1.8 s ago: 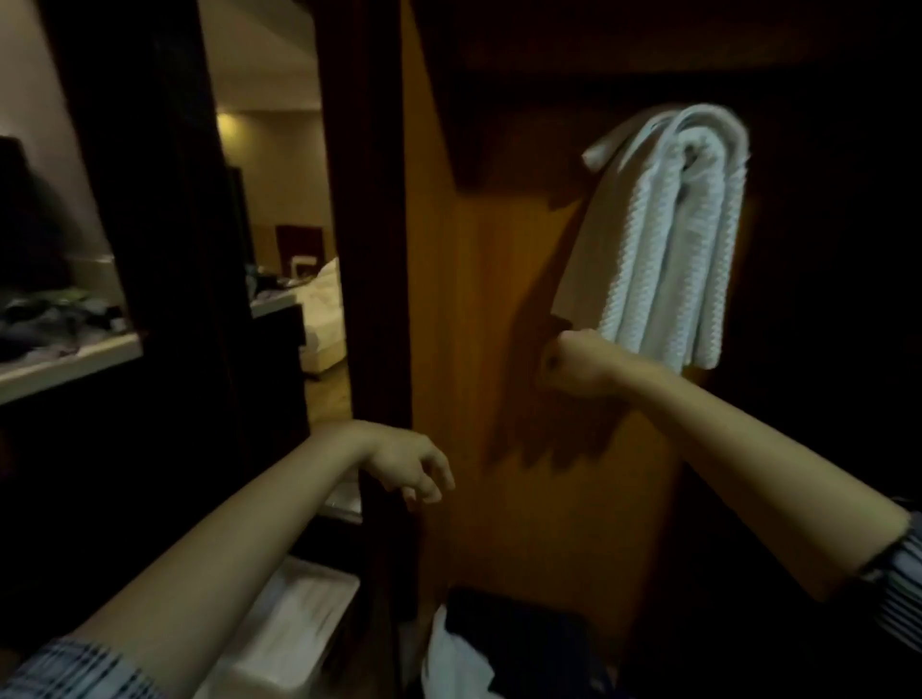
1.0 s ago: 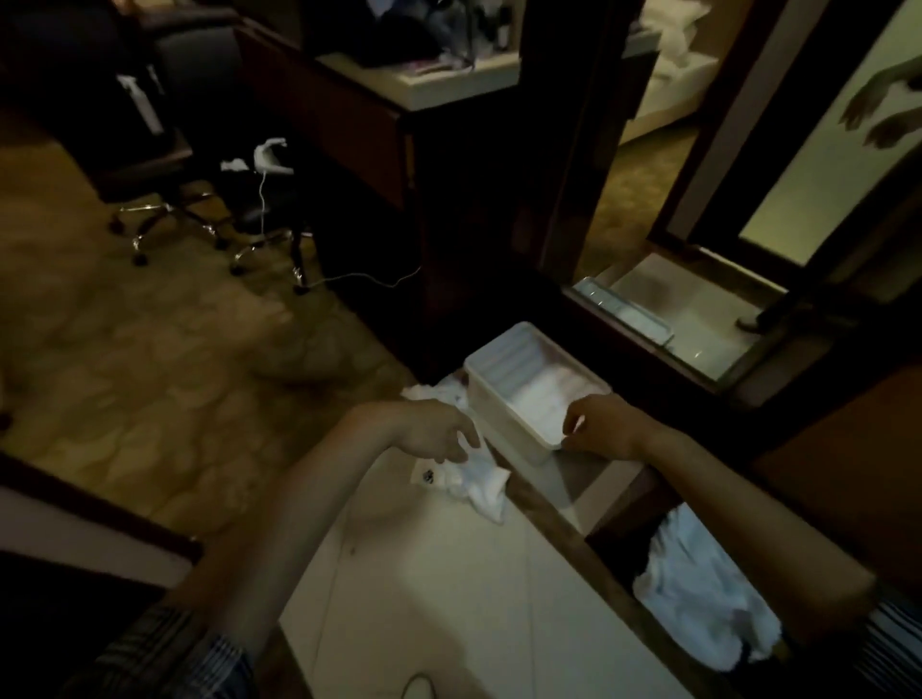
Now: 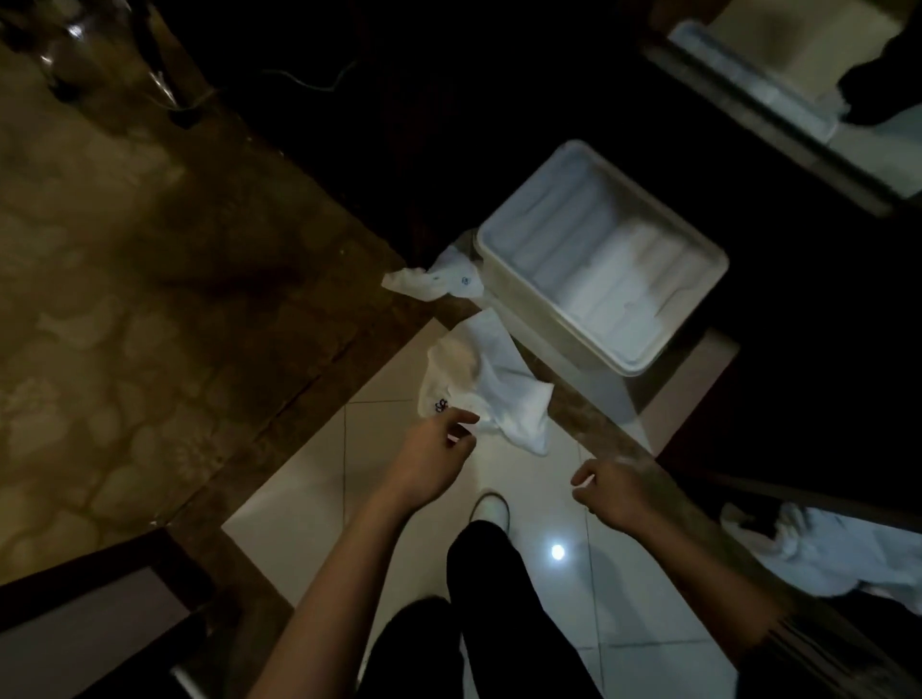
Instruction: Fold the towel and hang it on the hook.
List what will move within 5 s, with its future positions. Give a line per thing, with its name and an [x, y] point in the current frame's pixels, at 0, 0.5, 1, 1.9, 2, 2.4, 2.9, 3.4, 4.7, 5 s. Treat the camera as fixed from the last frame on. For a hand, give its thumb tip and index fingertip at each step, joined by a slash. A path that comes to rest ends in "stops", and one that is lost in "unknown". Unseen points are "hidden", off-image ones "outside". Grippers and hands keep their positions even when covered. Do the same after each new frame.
white hand towel with blue logo: [486, 383] [486, 383] [492, 385] [568, 389] [597, 403] [846, 656] hidden hidden hidden hidden
left hand: [470, 433]/[478, 415] [461, 407]/[465, 402] [487, 364]/[492, 357] [568, 342]/[559, 384] [620, 331]/[595, 378] outside/[874, 511] unknown
right hand: [577, 491]/[575, 487] [539, 447]/[545, 440] [529, 406]/[538, 414] [580, 422]/[585, 421] [617, 437]/[630, 442] outside unknown

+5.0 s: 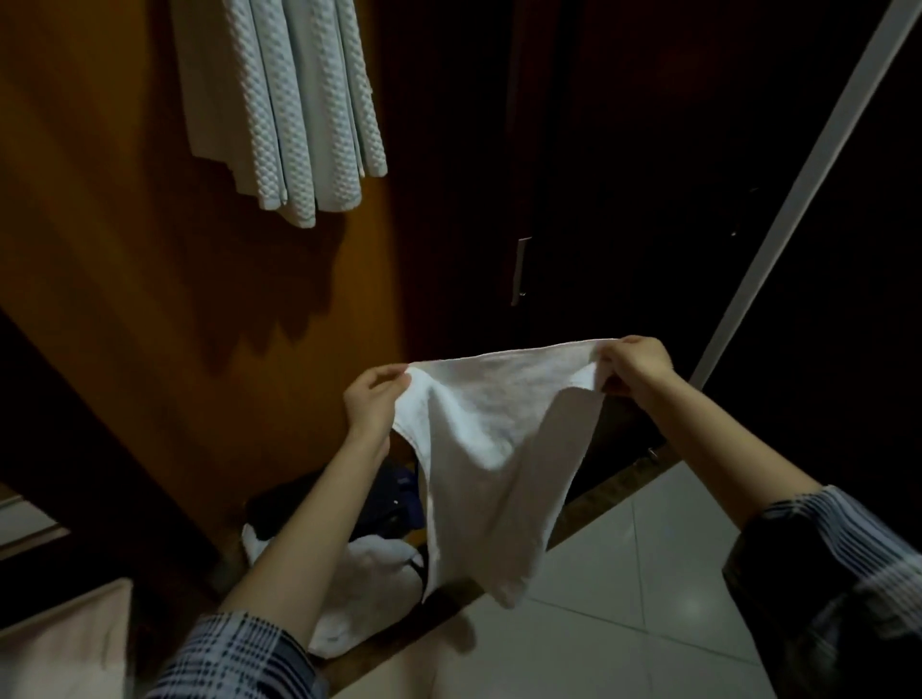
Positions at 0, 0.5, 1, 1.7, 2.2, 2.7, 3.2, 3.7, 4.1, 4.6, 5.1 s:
white hand towel with blue logo: [494, 461] [487, 439] [500, 451] [505, 436] [493, 454] [494, 467] [444, 469] [412, 473] [413, 490] [414, 476] [446, 448]
left hand: [409, 379]/[405, 370] [457, 330]/[463, 318] [463, 295]/[486, 295] [477, 362]/[470, 289] [492, 356]/[476, 290] [496, 391]/[505, 315] [425, 374]/[439, 300] [366, 386]/[381, 329] [370, 386]/[378, 338] [365, 384]/[378, 344] [330, 396]/[350, 368]
right hand: [601, 353]/[596, 358] [523, 345]/[509, 350] [479, 335]/[497, 336] [485, 346]/[484, 341] [473, 358]/[483, 364] [471, 390]/[489, 397] [489, 439]/[486, 422] [491, 465]/[474, 432] [463, 426]/[500, 444] [487, 404]/[494, 392] [482, 344]/[485, 345]

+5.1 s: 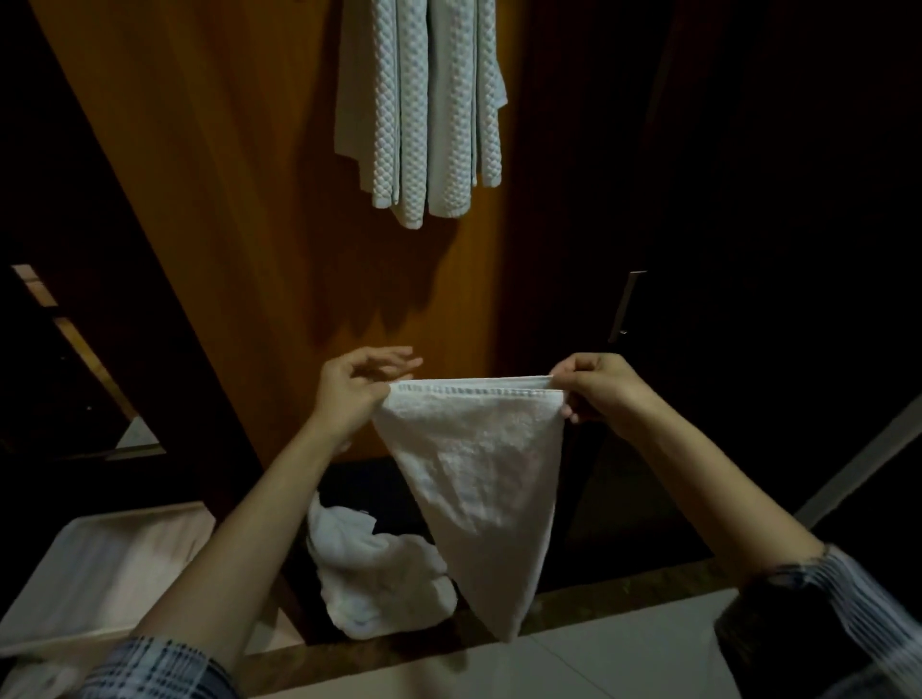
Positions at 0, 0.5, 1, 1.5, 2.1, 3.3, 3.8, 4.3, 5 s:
white hand towel with blue logo: [483, 483] [471, 519] [456, 513] [471, 512] [494, 488] [484, 544] [482, 518] [478, 533] [484, 529]
left hand: [383, 397]/[405, 374] [398, 416]/[470, 444] [407, 423]/[469, 410] [414, 435]/[452, 453] [441, 412]/[440, 398] [466, 427]/[475, 406] [483, 404]/[473, 352] [479, 394]/[480, 353] [479, 449]/[479, 380]
right hand: [550, 380]/[551, 382] [568, 403]/[561, 407] [538, 399]/[533, 402] [544, 391]/[545, 374] [555, 374]/[561, 369] [494, 448]/[497, 430] [485, 407]/[494, 400] [501, 394]/[500, 402] [515, 458]/[532, 427]

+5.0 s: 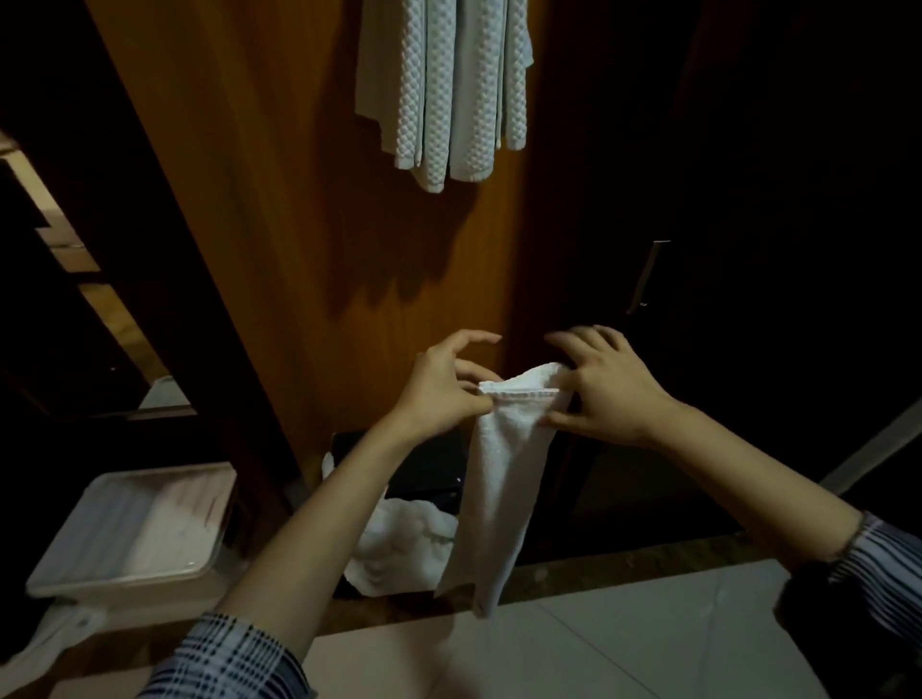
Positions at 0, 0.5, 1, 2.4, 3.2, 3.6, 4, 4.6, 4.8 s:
white hand towel with blue logo: [504, 483] [486, 490] [482, 467] [521, 403] [465, 307] [449, 293] [450, 304] [445, 308] [433, 328]
left hand: [501, 406]/[503, 338] [473, 406]/[478, 346] [494, 460]/[484, 431] [503, 328]/[508, 345] [466, 244]/[439, 281] [483, 229]/[476, 266] [465, 262]/[463, 275] [431, 264]/[424, 283] [407, 280]/[393, 296]
right hand: [536, 416]/[553, 389] [503, 418]/[507, 383] [492, 347]/[483, 332] [511, 354]/[537, 360] [549, 352]/[524, 364] [512, 378]/[507, 389] [493, 421]/[451, 431] [514, 452]/[482, 451] [533, 452]/[508, 449]

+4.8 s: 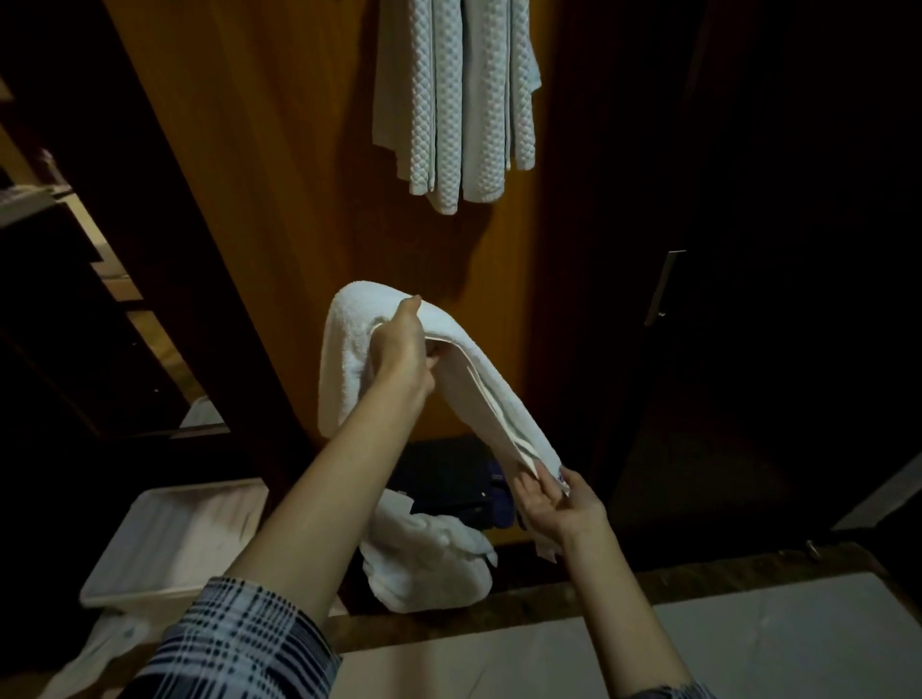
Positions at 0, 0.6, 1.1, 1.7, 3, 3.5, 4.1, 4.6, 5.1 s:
white hand towel with blue logo: [447, 346] [441, 326] outside outside hidden hidden outside outside outside
left hand: [420, 302]/[408, 317] [370, 299]/[350, 325] [365, 205]/[368, 237] outside unknown
right hand: [549, 466]/[525, 463] [577, 387]/[572, 393] [591, 181]/[564, 212] outside unknown

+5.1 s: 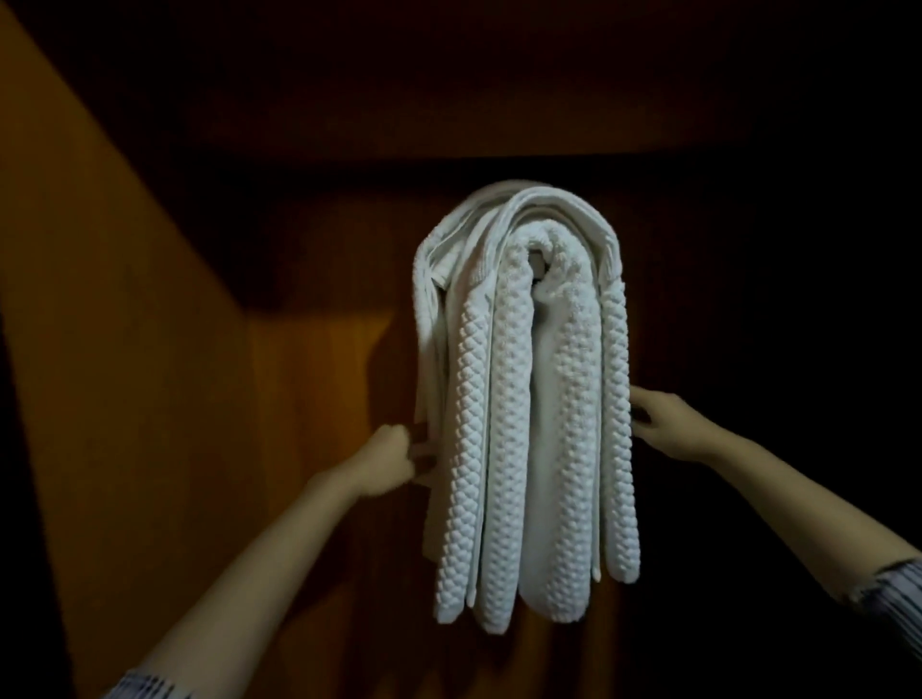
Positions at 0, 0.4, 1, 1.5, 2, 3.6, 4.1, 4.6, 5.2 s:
left hand: [414, 458]/[413, 464] outside unknown
right hand: [624, 423]/[600, 399] [672, 559]/[684, 582] outside unknown

